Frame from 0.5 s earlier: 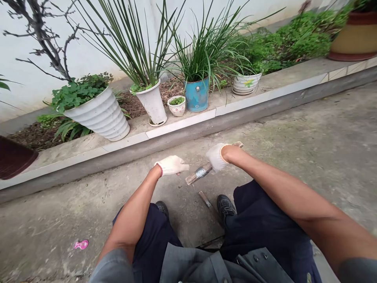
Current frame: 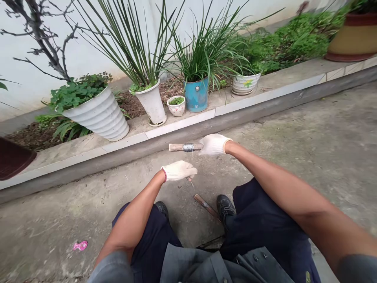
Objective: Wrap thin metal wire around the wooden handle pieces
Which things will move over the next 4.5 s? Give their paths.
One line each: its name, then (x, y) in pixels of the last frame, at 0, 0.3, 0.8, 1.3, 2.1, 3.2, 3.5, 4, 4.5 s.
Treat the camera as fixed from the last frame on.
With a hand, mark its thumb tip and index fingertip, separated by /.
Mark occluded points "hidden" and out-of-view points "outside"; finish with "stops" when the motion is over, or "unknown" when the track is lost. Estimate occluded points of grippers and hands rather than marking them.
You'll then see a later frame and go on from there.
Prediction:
wooden handle with metal wire coil: (199, 146) (199, 147) (198, 147) (197, 148) (208, 172) hidden hidden (198, 144) (209, 165)
short reddish-brown wooden stick: (206, 205) (205, 207) (205, 209) (207, 207) (204, 206) (212, 196) stops

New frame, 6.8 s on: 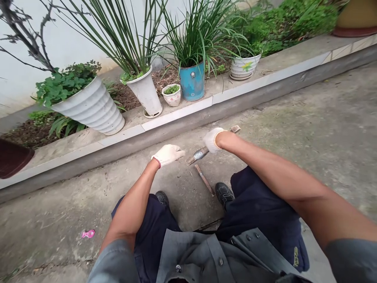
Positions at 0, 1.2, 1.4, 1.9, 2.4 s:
wooden handle with metal wire coil: (209, 149) (205, 153) (202, 138) (198, 141) (204, 149)
right hand: (210, 153)/(211, 149) (204, 156)/(206, 153) (204, 144)/(205, 140) (199, 153)/(202, 149) (209, 153)/(207, 149)

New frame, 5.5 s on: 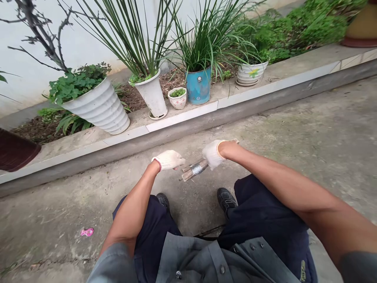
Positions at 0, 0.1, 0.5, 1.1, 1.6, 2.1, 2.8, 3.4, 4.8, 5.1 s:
wooden handle with metal wire coil: (206, 164) (208, 158) (197, 142) (208, 159) (196, 140) (197, 143) (199, 147) (204, 146) (198, 140) (203, 166)
short reddish-brown wooden stick: (190, 167) (184, 168) (193, 159) (189, 162) (188, 158) (181, 166) (178, 170) (168, 173) (167, 174) (164, 178)
left hand: (185, 162)/(178, 169) (186, 164)/(180, 170) (190, 165)/(187, 171) (185, 159)/(177, 168) (189, 162)/(184, 168) (183, 154)/(179, 161) (185, 160)/(181, 166) (187, 158)/(180, 167) (181, 156)/(178, 162) (178, 150)/(177, 155)
right hand: (204, 163)/(207, 160) (206, 162)/(207, 158) (196, 151)/(202, 149) (211, 163)/(210, 160) (195, 149)/(201, 146) unknown

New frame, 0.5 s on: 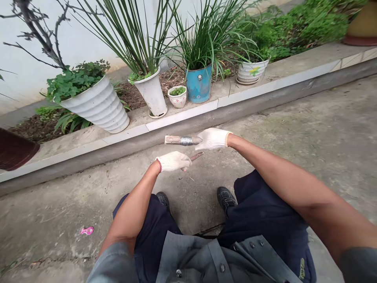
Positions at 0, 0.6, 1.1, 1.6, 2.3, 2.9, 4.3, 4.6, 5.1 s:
wooden handle with metal wire coil: (197, 141) (208, 157) (197, 139) (198, 142) (199, 146) (204, 144) (198, 138) (203, 165) (202, 138)
short reddish-brown wooden stick: (194, 158) (189, 160) (189, 156) (181, 165) (178, 169) (168, 172) (167, 173) (164, 177) (159, 183)
left hand: (190, 164)/(188, 170) (185, 158)/(177, 167) (189, 160)/(184, 167) (183, 152)/(179, 160) (186, 159)/(181, 165) (187, 157)/(180, 166) (181, 155)/(178, 161) (179, 149)/(177, 154) (186, 155)/(180, 163)
right hand: (196, 150)/(202, 147) (211, 162)/(211, 159) (195, 148)/(202, 145) unknown

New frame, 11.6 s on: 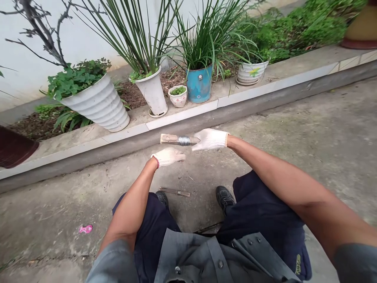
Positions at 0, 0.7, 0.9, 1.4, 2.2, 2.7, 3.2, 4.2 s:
wooden handle with metal wire coil: (196, 141) (203, 151) (197, 143) (199, 139) (196, 137) (203, 162) (201, 142) hidden
short reddish-brown wooden stick: (176, 192) (176, 185) (176, 186) (173, 181) (177, 190) stops
right hand: (193, 150)/(198, 148) (208, 157)/(206, 153) (200, 148)/(202, 145) (194, 150)/(198, 147) (195, 145)/(200, 143) (206, 169)/(208, 165) (205, 147)/(206, 144) unknown

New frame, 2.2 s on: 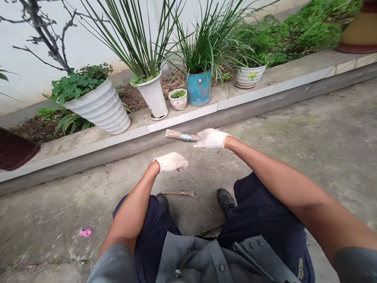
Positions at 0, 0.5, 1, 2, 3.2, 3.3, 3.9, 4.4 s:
wooden handle with metal wire coil: (197, 139) (203, 164) (201, 145) hidden (204, 154) (203, 146) (197, 156) (203, 153)
right hand: (195, 147)/(201, 145) (206, 171)/(208, 167) (205, 149)/(206, 146) unknown

